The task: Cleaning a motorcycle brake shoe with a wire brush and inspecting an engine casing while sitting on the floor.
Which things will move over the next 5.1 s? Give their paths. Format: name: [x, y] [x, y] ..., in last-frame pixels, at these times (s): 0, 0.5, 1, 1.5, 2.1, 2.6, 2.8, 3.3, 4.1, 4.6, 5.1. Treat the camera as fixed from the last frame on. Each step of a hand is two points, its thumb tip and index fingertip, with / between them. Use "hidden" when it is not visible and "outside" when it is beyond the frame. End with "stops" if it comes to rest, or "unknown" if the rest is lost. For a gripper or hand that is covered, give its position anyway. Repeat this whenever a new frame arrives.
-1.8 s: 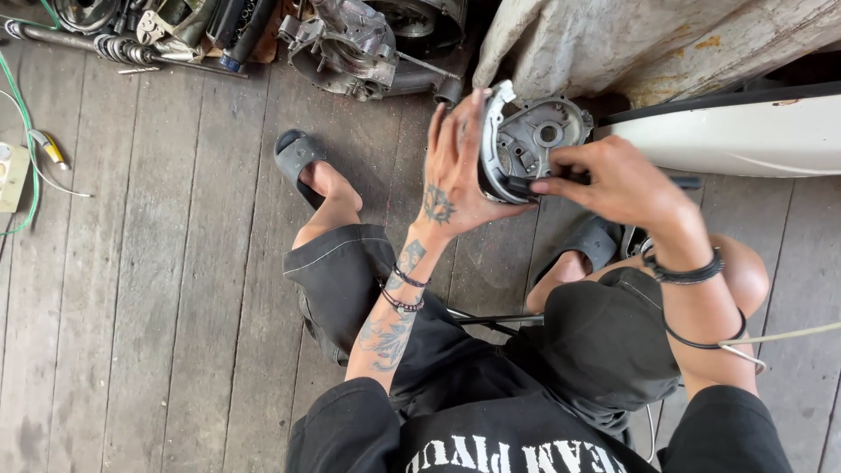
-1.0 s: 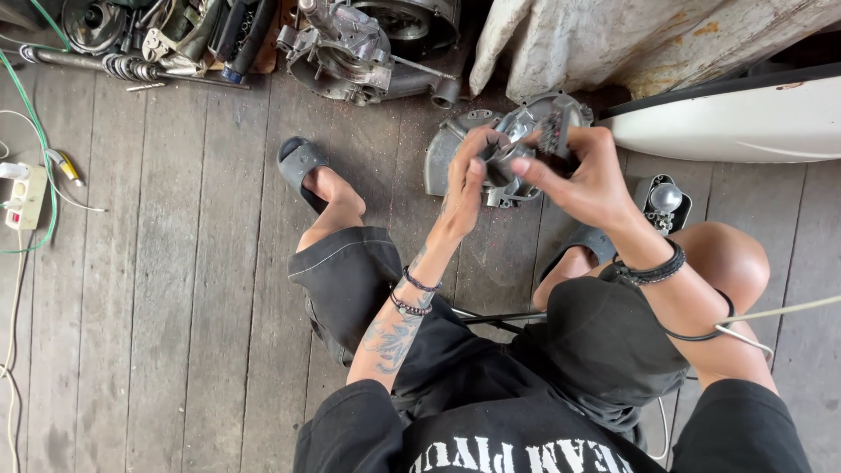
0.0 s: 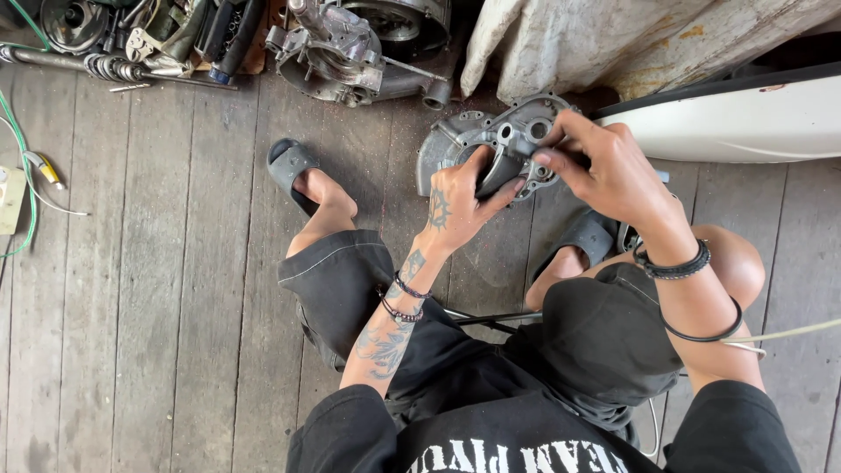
curved metal brake shoe: [499, 166] [476, 160] [468, 160] [464, 158] [465, 173] [468, 184] [467, 179] [473, 186] [475, 158] [462, 148] [470, 143]
black-handled wire brush: [573, 154] [582, 127] [543, 146] [550, 130] [567, 138] [562, 145] [547, 155] [536, 155] [521, 173] [514, 172] [511, 169]
left hand: [518, 182]/[493, 166] [483, 171]/[495, 162] [456, 151]/[476, 138] [448, 146]/[474, 125] [470, 152]/[484, 149] [459, 146]/[477, 137] [456, 140]/[474, 133] [453, 132]/[486, 170] [469, 132]/[469, 115] [434, 129]/[464, 116] [455, 138]/[472, 106]
right hand: [538, 161]/[554, 150] [554, 120]/[564, 108] [522, 140]/[527, 136] [528, 129]/[540, 124] [542, 130]/[548, 127] [537, 133]/[540, 137] [519, 150]/[529, 148] [505, 155]/[523, 147] [509, 175]/[512, 160] [502, 181]/[505, 167] [496, 166]/[504, 163]

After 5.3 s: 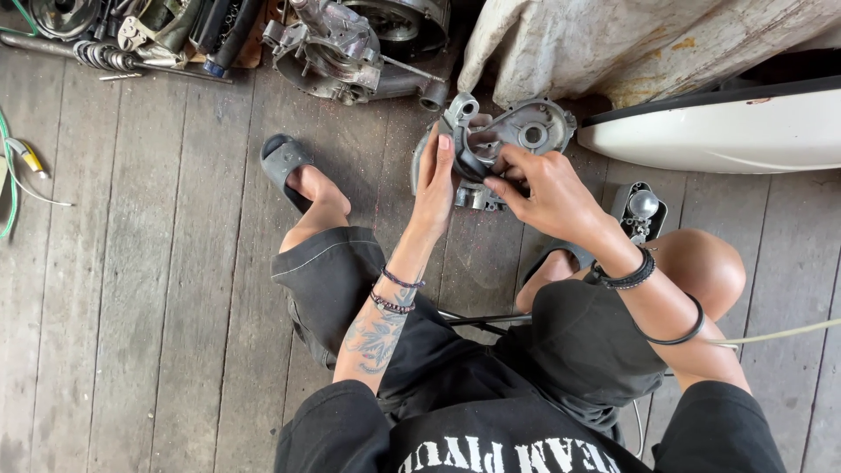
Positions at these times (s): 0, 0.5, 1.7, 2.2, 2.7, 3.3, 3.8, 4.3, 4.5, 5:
curved metal brake shoe: [461, 147] [461, 152] [455, 145] [456, 157] [468, 120] [466, 140] [459, 147] [460, 151] [463, 151] [457, 156]
black-handled wire brush: [506, 177] [536, 169] [503, 160] [554, 137] [546, 143] [550, 146] [552, 143] [527, 173] [542, 155] [526, 166]
left hand: [444, 134]/[462, 108] [444, 137]/[459, 111] [446, 149]/[454, 116] [401, 137]/[459, 110] [404, 138]/[488, 119] [460, 180]/[475, 120] [473, 196]/[477, 110] [437, 172]/[475, 141] [443, 163]/[485, 133] [427, 176]/[485, 133]
right hand: [493, 180]/[498, 175] [528, 172]/[527, 161] [484, 155]/[490, 152] [518, 144]/[530, 133] [516, 143]/[520, 132] [527, 140]/[539, 104] [523, 136]/[542, 100] [496, 174]/[508, 164] [506, 156]/[522, 144] [487, 170]/[504, 160]

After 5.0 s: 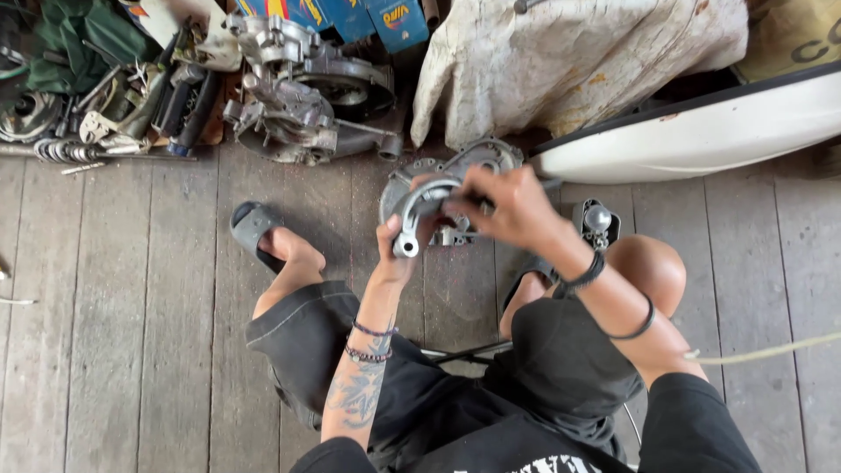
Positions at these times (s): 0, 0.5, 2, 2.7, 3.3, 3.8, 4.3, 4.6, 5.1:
curved metal brake shoe: [420, 197] [416, 191] [385, 187] [395, 186] [411, 188] [431, 188] [436, 189] [428, 189] [416, 192]
black-handled wire brush: [484, 200] [486, 197] [526, 163] [512, 159] [508, 170] [504, 194] [507, 196] [524, 180] [546, 165]
left hand: [395, 219]/[444, 174] [403, 229]/[425, 164] [384, 245]/[388, 153] [371, 244]/[403, 153] [347, 222]/[424, 155] [383, 217]/[443, 165] [401, 215]/[439, 169] [367, 196]/[428, 163] [366, 188]/[419, 165]
right hand: [449, 207]/[463, 196] [452, 193]/[464, 189] [492, 148]/[511, 146] [492, 143]/[493, 134] [487, 157]/[486, 151] [465, 202]/[483, 190] [462, 199]/[490, 192] [481, 177]/[510, 173] [496, 163]/[527, 128]

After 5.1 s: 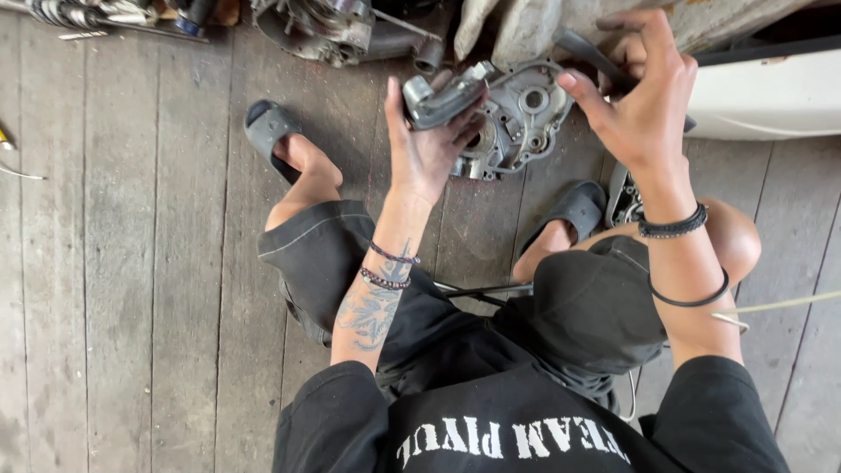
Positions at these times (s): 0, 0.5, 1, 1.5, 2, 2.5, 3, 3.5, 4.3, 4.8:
curved metal brake shoe: [447, 102] [461, 92] [468, 108] [516, 92] [591, 59] [758, 59] [704, 131] [658, 152] [660, 150] [678, 136]
black-handled wire brush: [618, 76] [563, 84] [598, 64] [588, 136] [600, 94] [760, 138] [689, 189] [659, 205] [660, 202] [676, 188]
left hand: [388, 89]/[453, 69] [436, 100]/[451, 67] [504, 161]/[455, 49] [530, 178]/[499, 69] [581, 150]/[562, 41] [489, 163]/[478, 125] [474, 175]/[474, 136] [473, 182]/[476, 141] [461, 180]/[462, 156] [460, 168]/[478, 140]
right hand: [553, 69]/[604, 21] [534, 85]/[548, 67] [559, 65]/[565, 49] [548, 148]/[562, 131] [566, 111]/[569, 85] [740, 85]/[731, 86] [678, 167]/[683, 170] [649, 185]/[653, 183] [654, 182]/[655, 188] [669, 165]/[670, 175]

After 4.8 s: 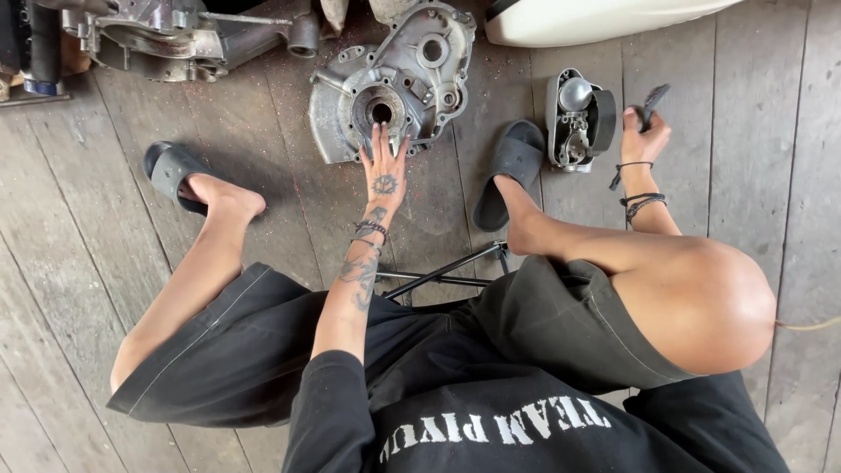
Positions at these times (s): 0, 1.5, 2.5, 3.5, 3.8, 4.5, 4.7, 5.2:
black-handled wire brush: [639, 131] [529, 8] [489, 113] [485, 119] [489, 121] [485, 128] [483, 130] [483, 136]
left hand: [396, 170]/[406, 136] [408, 140]/[399, 130] [438, 147]/[440, 137] [441, 138]/[441, 139] [432, 148]/[427, 144] [364, 163]/[368, 133] [374, 174]/[380, 141] [367, 171]/[359, 170]
right hand: [628, 105]/[630, 116] [512, 15]/[526, 2] [484, 119]/[489, 105] [475, 138]/[485, 110] [476, 141]/[485, 113] [475, 143]/[484, 115] stops

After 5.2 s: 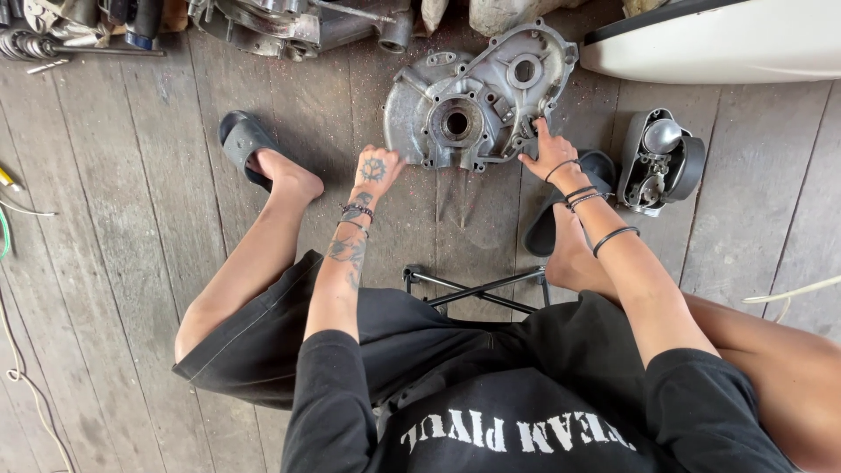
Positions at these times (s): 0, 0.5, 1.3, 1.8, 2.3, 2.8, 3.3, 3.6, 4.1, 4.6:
black-handled wire brush: [532, 143] [532, 143] [525, 119] [492, 110] [477, 134] [482, 127] [493, 84] [505, 103] [491, 126] [474, 123]
left hand: [405, 161]/[396, 158] [428, 167]/[424, 129] [441, 159]/[397, 124] [450, 154]/[426, 113] [449, 157]/[436, 115] [450, 152]/[434, 113] [449, 149]/[431, 109] stops
right hand: [522, 155]/[535, 127] [521, 156]/[534, 127] [527, 132]/[530, 112] [482, 121]/[493, 110] [479, 144]/[474, 139] [491, 134]/[485, 120] [494, 88]/[491, 87] [503, 125]/[502, 112] [488, 138]/[496, 117] [474, 126]/[473, 117]

